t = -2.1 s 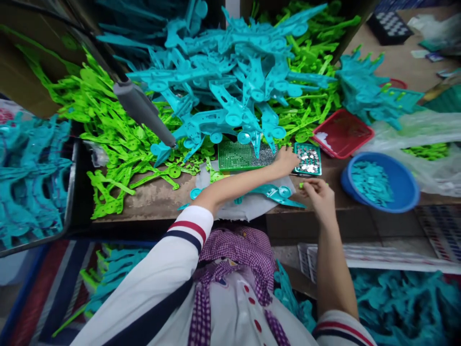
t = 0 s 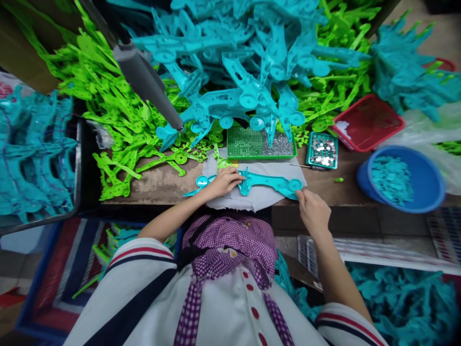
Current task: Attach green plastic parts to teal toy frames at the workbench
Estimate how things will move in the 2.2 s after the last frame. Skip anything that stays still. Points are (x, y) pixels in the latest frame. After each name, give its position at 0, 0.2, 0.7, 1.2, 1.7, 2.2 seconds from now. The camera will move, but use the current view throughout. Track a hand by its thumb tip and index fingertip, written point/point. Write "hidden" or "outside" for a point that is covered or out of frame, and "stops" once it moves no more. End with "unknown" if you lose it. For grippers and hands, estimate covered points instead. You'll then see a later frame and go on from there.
left hand: (242, 182)/(246, 180) (241, 179)/(245, 173) (211, 201)/(214, 197) (210, 198)/(203, 180) (207, 196)/(197, 176) (208, 197)/(197, 176)
right hand: (300, 192)/(302, 201) (319, 181)/(314, 183) (214, 202)/(212, 201) (210, 180)/(215, 181) (204, 188)/(211, 187) (199, 192)/(205, 191)

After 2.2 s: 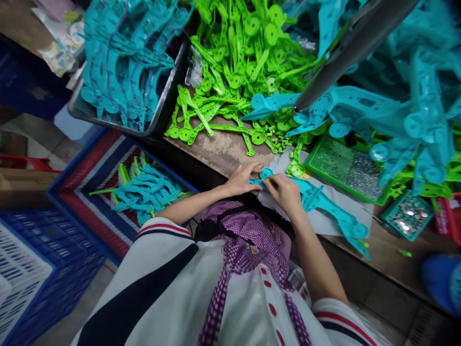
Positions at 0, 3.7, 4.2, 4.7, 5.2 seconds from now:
small green plastic clip: hidden hidden hidden (273, 196) (302, 189)
left hand: (264, 188)/(264, 162) (280, 157)/(284, 152) (278, 149)/(286, 150) (277, 200)/(270, 193) (264, 184)/(270, 181)

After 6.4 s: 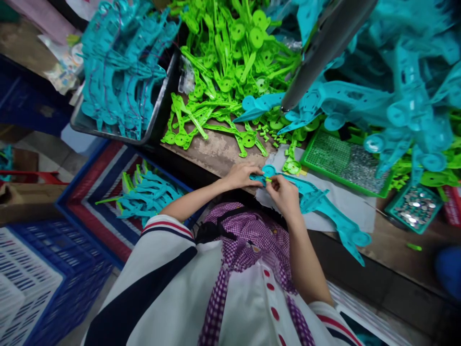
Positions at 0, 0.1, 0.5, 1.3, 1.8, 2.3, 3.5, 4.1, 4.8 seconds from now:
teal plastic toy frame: (312, 200) (311, 200) (313, 201) (345, 217) (305, 192) (307, 190) (308, 192) (309, 192) outside
small green plastic clip: hidden hidden hidden (308, 179) (372, 229) (359, 225) hidden hidden hidden
left hand: (261, 185)/(263, 174) (261, 185)/(262, 174) (261, 184)/(262, 175) (308, 179)/(306, 176) (293, 205)/(302, 191) (290, 205)/(303, 189) (290, 205)/(303, 190) (290, 206)/(303, 190) (460, 152)/outside
right hand: (267, 182)/(268, 182) (266, 182)/(266, 182) (263, 181)/(262, 181) (314, 190)/(312, 181) (376, 234)/(371, 231) (367, 230)/(361, 226) (349, 229)/(344, 226) outside unknown

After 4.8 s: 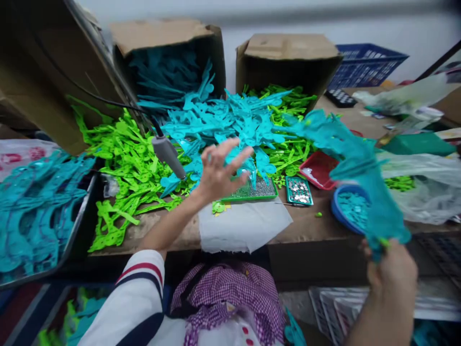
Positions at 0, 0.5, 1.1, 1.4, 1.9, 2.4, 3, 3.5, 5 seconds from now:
teal plastic toy frame: (283, 183) (339, 141) (339, 141) (339, 141) hidden hidden hidden hidden hidden
teal plastic toy frame: hidden hidden (207, 124) (227, 102) (234, 232) (231, 230) (230, 228) (236, 233) (217, 239)
small green plastic clip: hidden hidden hidden hidden hidden hidden hidden (242, 221) (216, 210)
left hand: (247, 173)/(251, 145) (198, 136)/(196, 126) (189, 143)/(187, 132) (196, 146)/(198, 132) (210, 242)/(209, 234) (187, 200)/(191, 195) (193, 212)/(197, 205) (243, 223)/(246, 221) (215, 207)/(220, 204)

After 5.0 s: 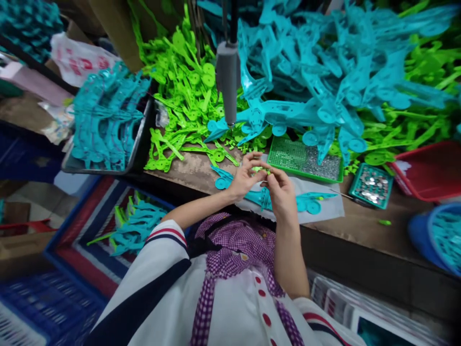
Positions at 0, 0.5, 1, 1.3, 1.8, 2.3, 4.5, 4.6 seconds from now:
small green plastic clip: (265, 171) (235, 153) hidden hidden hidden hidden hidden hidden
left hand: (266, 168)/(270, 166) (230, 152)/(236, 139) (226, 191)/(227, 169) (227, 191)/(228, 169) (227, 190)/(228, 170) (227, 190)/(228, 170) (217, 149)/(212, 136) (220, 141)/(214, 122)
right hand: (269, 175)/(263, 168) (236, 154)/(234, 151) (223, 173)/(224, 173) (225, 173)/(225, 174) (224, 175)/(223, 176) (221, 176)/(223, 176) unknown

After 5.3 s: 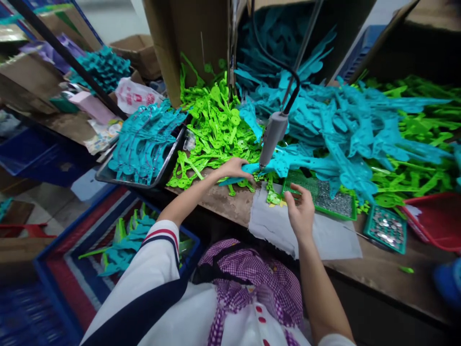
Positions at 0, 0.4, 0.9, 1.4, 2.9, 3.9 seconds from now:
teal plastic toy frame: (277, 161) (265, 174) (255, 177) (229, 184) (305, 241) (301, 241)
left hand: (253, 177)/(249, 169) (243, 194)/(238, 187) (235, 194)/(244, 208) (228, 214)/(242, 215) (255, 183)/(259, 181) (250, 221)/(248, 213)
right hand: (288, 192)/(292, 186) (311, 195)/(315, 190) (300, 188)/(304, 183) unknown

